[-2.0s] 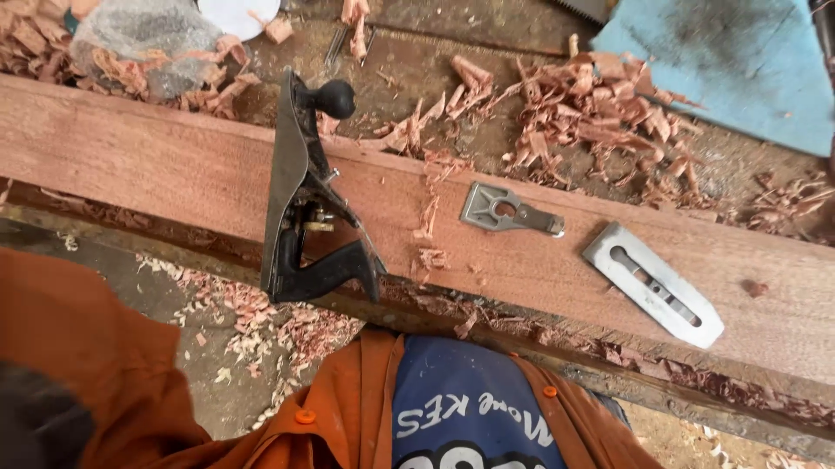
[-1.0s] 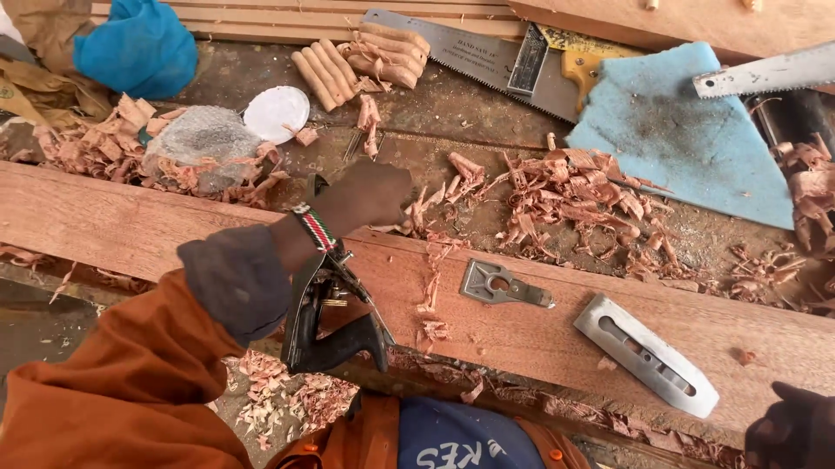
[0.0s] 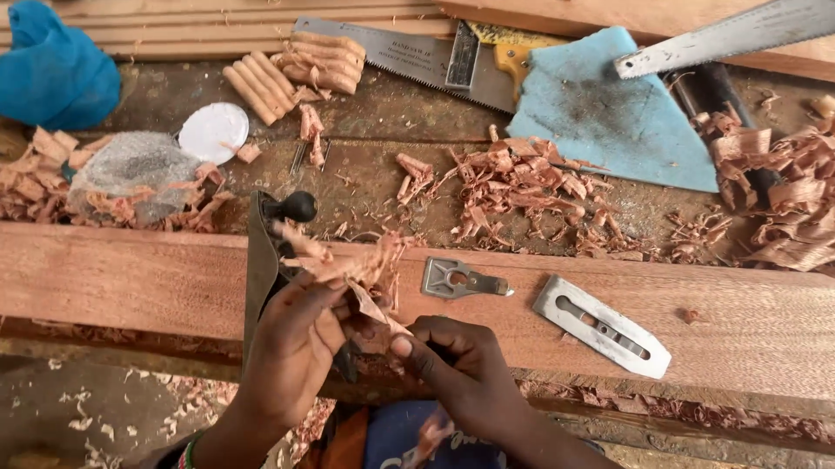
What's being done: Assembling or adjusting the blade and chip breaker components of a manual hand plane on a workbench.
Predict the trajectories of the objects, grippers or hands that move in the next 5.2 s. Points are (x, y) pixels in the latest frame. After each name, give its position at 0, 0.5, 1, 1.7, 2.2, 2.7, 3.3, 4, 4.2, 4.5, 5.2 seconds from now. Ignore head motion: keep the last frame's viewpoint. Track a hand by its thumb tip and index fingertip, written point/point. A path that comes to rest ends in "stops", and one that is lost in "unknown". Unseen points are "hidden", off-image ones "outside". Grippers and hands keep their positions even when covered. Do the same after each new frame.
small bunch of wood shavings: (355, 267) (316, 237) (418, 263) (442, 319) (431, 317) (425, 303) (442, 307) (428, 319) (450, 329) (467, 344) (504, 375)
left hand: (335, 290)/(358, 286) (317, 258)/(332, 262) (402, 292)/(406, 295) (439, 320)/(443, 336) (433, 315)/(441, 341) (425, 290)/(440, 286) (441, 301)/(448, 296) (424, 323)/(434, 323) (439, 322)/(456, 319) (492, 356)/(510, 351) (486, 363)/(490, 370)
right hand: (401, 345)/(411, 374) (429, 377)/(422, 380) (604, 252)/(652, 218) (456, 330)/(454, 318) (574, 215)/(566, 219) (527, 247)/(542, 222) (446, 320)/(440, 324) (505, 429)/(494, 423) (574, 315)/(574, 309) (492, 389)/(492, 366) (510, 391)/(504, 376)

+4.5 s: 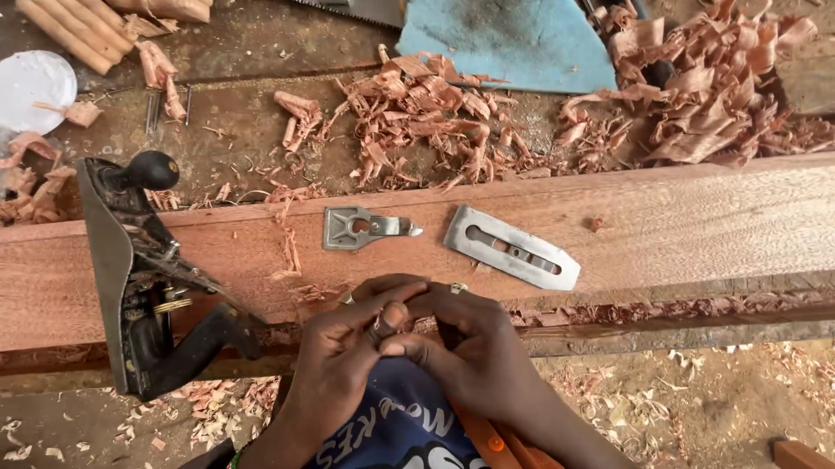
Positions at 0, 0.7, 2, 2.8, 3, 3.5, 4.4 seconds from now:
small bunch of wood shavings: (365, 300) (414, 322) (456, 280) (461, 275) (462, 274) hidden hidden
left hand: (390, 309)/(417, 297) (395, 315)/(405, 319) (461, 292)/(445, 287) (466, 286)/(452, 291) (463, 290)/(452, 289) (458, 288)/(456, 278) (460, 305)/(457, 298)
right hand: (396, 343)/(397, 318) (428, 336)/(422, 321) (517, 256)/(518, 247) (506, 256)/(514, 241) (511, 252)/(517, 244) (512, 249)/(518, 243) (532, 239)/(534, 229)

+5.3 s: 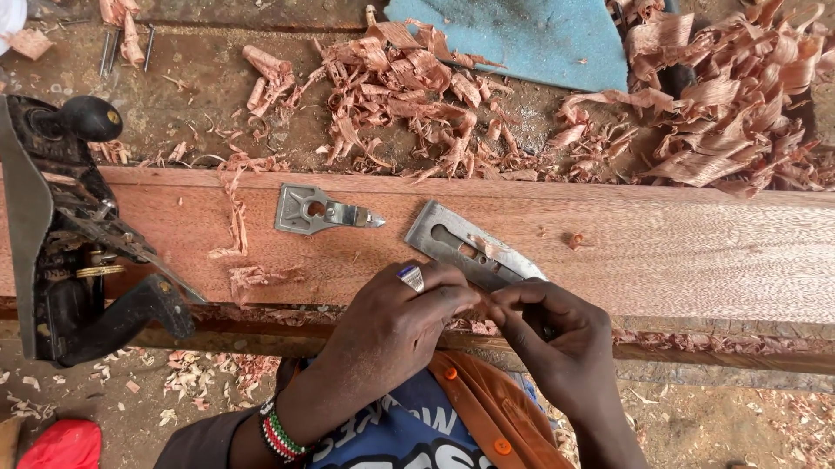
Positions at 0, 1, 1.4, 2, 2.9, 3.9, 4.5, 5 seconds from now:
slotted steel plane blade with chip breaker: (475, 251) (475, 251) (482, 248) (487, 252) (494, 253) (499, 253) (488, 254) (492, 258)
small metal screw: hidden hidden hidden (578, 253) (549, 251) (524, 249) (493, 254) (514, 246)
left hand: (451, 314)/(469, 301) (454, 300)/(464, 268) (456, 282)/(470, 260) (461, 285)/(472, 260) (473, 266)/(481, 242) (475, 249)/(484, 224) (456, 248)/(465, 228) (460, 254)/(474, 235)
right hand: (499, 311)/(497, 297) (495, 271)/(501, 257) (573, 283)/(568, 266) (573, 261)/(583, 237) (545, 266)/(552, 237) (528, 265)/(528, 233) (499, 268)/(496, 243) (520, 259)/(521, 232)

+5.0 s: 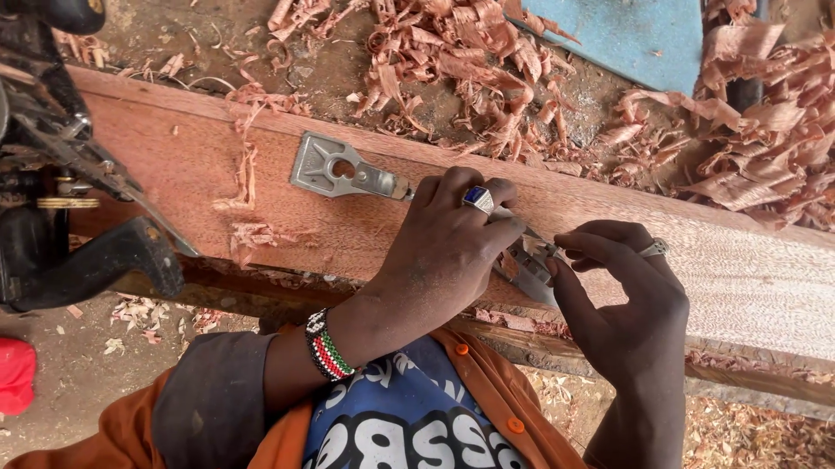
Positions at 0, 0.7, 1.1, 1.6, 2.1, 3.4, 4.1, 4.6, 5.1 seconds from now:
small metal screw: (552, 250) (530, 256) (517, 258) (514, 258) (513, 257) (532, 245) (519, 254) stops
left hand: (487, 246)/(508, 229) (493, 249)/(512, 222) (489, 253)/(507, 223) (493, 265)/(517, 222) (491, 261)/(515, 225) (487, 273)/(512, 222) (507, 271)/(507, 224) (506, 265)/(513, 222) (504, 262)/(511, 236)
right hand: (555, 265)/(564, 237) (535, 274)/(538, 247) (520, 276)/(522, 247) (519, 273)/(520, 244) (519, 273)/(522, 248) (541, 258)/(542, 236) (531, 253)/(535, 240) (537, 259)/(526, 236) (536, 266)/(533, 242)

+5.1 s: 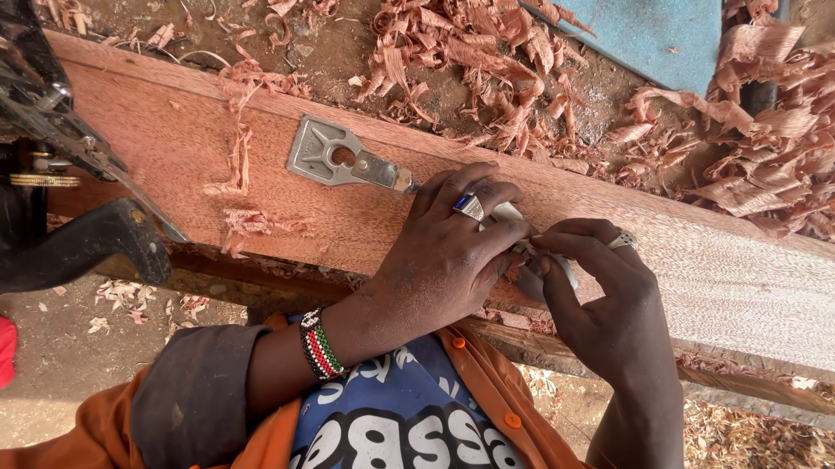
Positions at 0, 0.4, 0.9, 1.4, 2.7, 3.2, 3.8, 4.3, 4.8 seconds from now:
right hand: (540, 264)/(539, 240) (524, 282)/(536, 245) (526, 279)/(537, 242) (527, 274)/(542, 242) (522, 267)/(541, 245) (523, 266)/(539, 248) (521, 272)/(538, 241) (529, 274)/(536, 243) (528, 267)/(537, 248)

